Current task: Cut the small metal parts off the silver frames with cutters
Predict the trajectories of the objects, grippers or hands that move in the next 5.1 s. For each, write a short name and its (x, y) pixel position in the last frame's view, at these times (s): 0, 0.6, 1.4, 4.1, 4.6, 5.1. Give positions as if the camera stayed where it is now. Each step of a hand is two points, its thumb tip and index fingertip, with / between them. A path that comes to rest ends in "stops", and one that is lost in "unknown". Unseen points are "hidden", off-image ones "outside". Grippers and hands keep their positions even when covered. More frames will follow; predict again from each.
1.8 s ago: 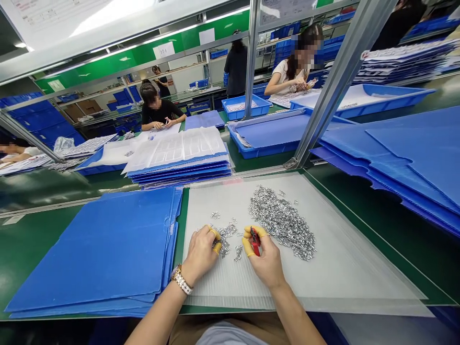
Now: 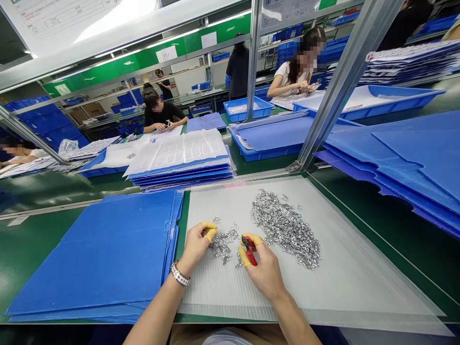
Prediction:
red-handled cutters: (249, 249) (247, 249) (201, 303) hidden hidden (270, 235)
white foam cover sheet: (178, 150) (178, 150) (178, 150) (151, 142) (117, 114) (193, 197)
left hand: (215, 230)/(217, 228) (212, 233)/(214, 221) (195, 216)/(195, 210) (176, 126)/(179, 130) (142, 117)/(146, 112) (224, 259)/(243, 255)
right hand: (243, 246)/(243, 237) (242, 247)/(241, 237) (209, 307)/(201, 291) unknown

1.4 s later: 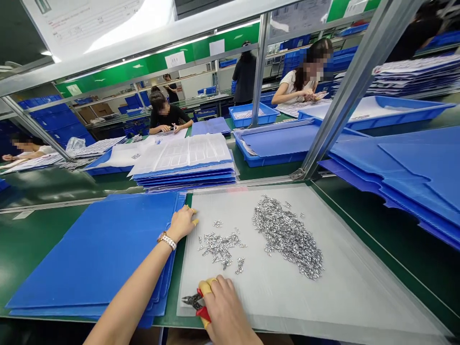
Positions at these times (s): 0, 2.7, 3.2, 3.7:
red-handled cutters: (199, 306) hidden hidden (272, 241)
white foam cover sheet: (183, 153) (158, 143) (128, 115) (197, 199)
left hand: (196, 218)/(197, 212) (182, 129)/(185, 132) (151, 119)/(155, 114) (225, 263)/(244, 260)

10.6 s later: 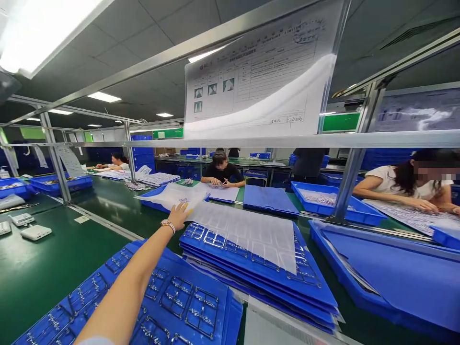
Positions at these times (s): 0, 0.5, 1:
white foam cover sheet: (248, 231) (255, 232) (231, 218)
left hand: (184, 223)/(193, 211) (199, 205)/(201, 205) (196, 204)/(201, 203)

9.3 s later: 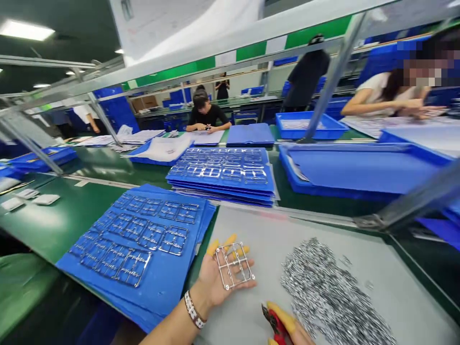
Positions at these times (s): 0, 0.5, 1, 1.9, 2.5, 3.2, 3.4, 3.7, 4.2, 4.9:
red-handled cutters: hidden (256, 290) (248, 287) (261, 282) (259, 282) (261, 291) (262, 291) (260, 289) (249, 296) (278, 278)
silver frame with small parts: (234, 265) (241, 272) (238, 274) (243, 278) (242, 276) (239, 272) (239, 273) (240, 272) (237, 267) (253, 279)
left hand: (219, 240)/(236, 236) (232, 248)/(249, 249) (232, 251)/(248, 251) (238, 255)/(254, 255) (238, 256)/(253, 256) (231, 250)/(247, 249) (230, 250)/(247, 249) (231, 251)/(247, 250) (226, 247)/(241, 245) (259, 296)/(258, 259)

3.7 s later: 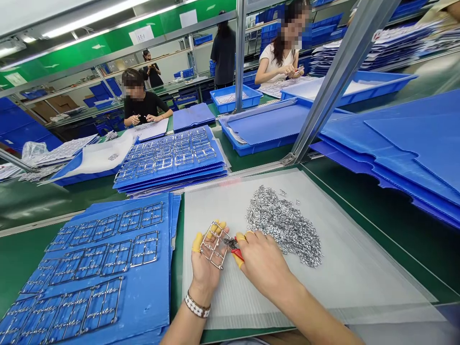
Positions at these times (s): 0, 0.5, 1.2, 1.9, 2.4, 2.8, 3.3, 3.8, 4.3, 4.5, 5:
red-handled cutters: (234, 248) (228, 259) (242, 232) (208, 287) (222, 251) (222, 249) (223, 251) (230, 244) (228, 241) (228, 240) (233, 239)
left hand: (202, 231)/(216, 222) (196, 229)/(209, 220) (231, 256)/(224, 225) (196, 225)/(214, 219) stops
right hand: (242, 250)/(240, 243) (234, 262)/(229, 246) (232, 231)/(233, 231) (218, 274)/(205, 266) (221, 253)/(220, 235) (222, 252)/(222, 241) (223, 253)/(224, 242) (232, 245)/(232, 236) (230, 241)/(232, 236) (230, 241)/(232, 236) (237, 241)/(237, 235)

